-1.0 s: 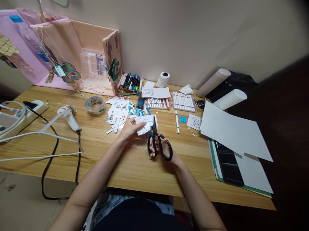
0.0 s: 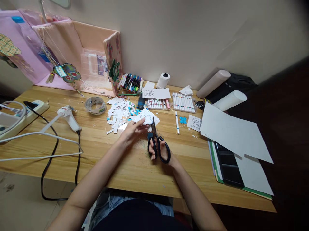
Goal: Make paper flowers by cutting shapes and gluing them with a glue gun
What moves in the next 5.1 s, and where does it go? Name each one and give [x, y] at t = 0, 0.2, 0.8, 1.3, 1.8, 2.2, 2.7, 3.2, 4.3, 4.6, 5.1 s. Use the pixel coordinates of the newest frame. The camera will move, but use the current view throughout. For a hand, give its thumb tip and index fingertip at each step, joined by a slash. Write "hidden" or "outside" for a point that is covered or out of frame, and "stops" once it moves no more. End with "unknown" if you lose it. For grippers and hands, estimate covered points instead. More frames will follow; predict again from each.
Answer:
black scissors: [156, 141] [155, 142] [155, 143] [154, 145] [154, 147] [155, 148] [156, 148] [155, 144] stops
white paper flower cutout: [146, 118] [143, 118] [142, 119] [139, 120] [137, 124] [137, 125] [137, 125] [143, 119] [146, 126] [144, 125] [142, 128]
left hand: [145, 119]/[145, 122] [149, 123]/[146, 123] [148, 124]/[145, 124] [144, 127]/[142, 125] [140, 131]/[139, 129] [139, 131]/[138, 131] [141, 130]/[139, 132] [146, 122]/[145, 122] [152, 129]/[152, 128] [150, 127]/[147, 129] [148, 127]/[143, 129]
right hand: [163, 143]/[151, 147] [161, 144]/[150, 148] [159, 146]/[150, 149] [158, 149]/[152, 152] [158, 152]/[154, 155] [156, 153]/[155, 155] [158, 154]/[157, 156] [162, 148]/[151, 151] [160, 147]/[150, 149] [158, 147]/[151, 148] [160, 148]/[150, 150]

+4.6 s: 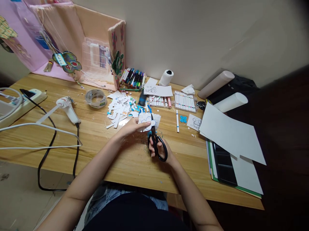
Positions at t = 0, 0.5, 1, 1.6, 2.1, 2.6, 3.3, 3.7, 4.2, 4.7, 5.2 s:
black scissors: [155, 139] [154, 139] [153, 132] [151, 127] [155, 126] stops
white paper flower cutout: [146, 121] [144, 124] [137, 119] [119, 134] [109, 139] [109, 139] [126, 135] [126, 134] [126, 132] stops
white hot glue gun: [67, 108] [67, 108] [67, 108] [67, 108] [68, 111] [134, 111] [155, 135] [154, 137] [152, 137] [149, 138] [148, 138]
left hand: [152, 123]/[148, 126] [149, 123]/[144, 125] [144, 118]/[141, 119] [124, 134]/[119, 130] [69, 126]/[66, 120] [102, 143]/[106, 142] [128, 138]/[127, 140] [129, 138]/[129, 140] [127, 137]/[128, 140] stops

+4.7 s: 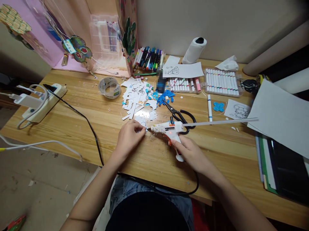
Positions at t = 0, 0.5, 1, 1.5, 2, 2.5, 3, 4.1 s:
white hot glue gun: [171, 130] [170, 130] [171, 130] [173, 130] [175, 129] [178, 129] [178, 127] [173, 128]
right hand: [171, 139]/[173, 147] [171, 139]/[175, 148] [170, 140]/[175, 149] [172, 140]/[176, 149] [174, 139]/[179, 149] [176, 137]/[182, 147] [176, 136]/[181, 146] [173, 136]/[175, 146]

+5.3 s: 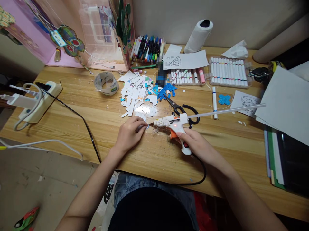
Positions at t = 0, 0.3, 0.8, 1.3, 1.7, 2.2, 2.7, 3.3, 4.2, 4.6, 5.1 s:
white hot glue gun: [176, 123] [179, 122] [181, 123] [179, 125] [178, 126] [174, 128] [172, 129] [171, 130] [179, 128] [181, 127] [184, 123]
left hand: [145, 126]/[148, 126] [146, 127]/[149, 126] [146, 129]/[147, 129] [145, 128]/[145, 130] [146, 127]/[145, 129] [146, 126]/[146, 126] [147, 125]/[145, 126] [147, 125]/[146, 126] [145, 128]/[145, 129] [146, 126]/[145, 128] [141, 124]/[139, 119]
right hand: [176, 132]/[180, 140] [179, 130]/[183, 140] [180, 131]/[185, 142] [179, 134]/[184, 143] [178, 135]/[181, 144] [174, 137]/[174, 145] [171, 137]/[173, 146] [170, 140]/[179, 150] [177, 138]/[184, 149] [179, 135]/[183, 146] [183, 132]/[185, 143]

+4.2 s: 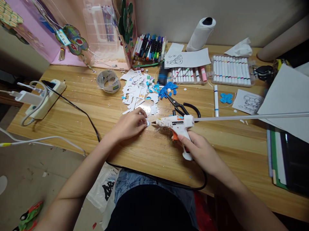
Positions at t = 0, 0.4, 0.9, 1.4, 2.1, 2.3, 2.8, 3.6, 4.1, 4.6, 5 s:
white paper flower cutout: [147, 122] [147, 122] [142, 122] [142, 122] [138, 123] [138, 121] [139, 118] [140, 120] [140, 118] [137, 119] [136, 120]
white hot glue gun: [180, 125] [181, 124] [185, 120] [185, 118] [187, 118] [184, 119] [176, 123] [177, 123] [178, 122] [179, 122] [181, 121]
left hand: [146, 125]/[146, 126] [146, 123]/[145, 125] [142, 121]/[140, 117] [142, 122]/[141, 113] [135, 116]/[130, 110] [139, 121]/[137, 118] [142, 125]/[141, 127] [144, 122]/[141, 125] [144, 123]/[143, 125] [135, 124]/[131, 117] [135, 121]/[127, 116]
right hand: [177, 135]/[184, 146] [179, 132]/[183, 143] [183, 129]/[185, 140] [182, 126]/[182, 136] [185, 125]/[182, 135] [181, 127]/[182, 137] [174, 131]/[177, 140] [175, 130]/[178, 140] [176, 130]/[179, 139] [177, 130]/[178, 139] [179, 129]/[178, 137]

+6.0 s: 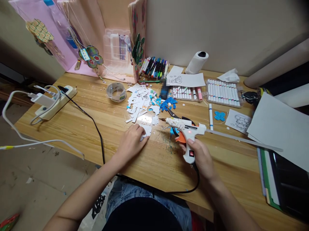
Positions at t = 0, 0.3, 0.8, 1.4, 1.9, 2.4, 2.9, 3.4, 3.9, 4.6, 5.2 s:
white paper flower cutout: [145, 131] [146, 131] [133, 134] [133, 134] [145, 131] stops
white hot glue gun: [189, 130] [187, 130] [142, 122] [144, 108] [176, 132] [176, 136] [175, 138] [172, 139] [174, 138] [169, 139] [169, 139]
left hand: [147, 137]/[144, 136] [147, 137]/[145, 139] [124, 138]/[130, 138] [115, 140]/[120, 140] [144, 137]/[142, 139] stops
right hand: [186, 138]/[180, 144] [184, 138]/[180, 146] [137, 138]/[136, 133] [136, 122]/[137, 116] [171, 142]/[168, 134] [174, 148]/[169, 141] [174, 150]/[172, 150] [172, 150]/[173, 157] [173, 149]/[174, 156] [168, 148]/[172, 156] [168, 148]/[174, 157]

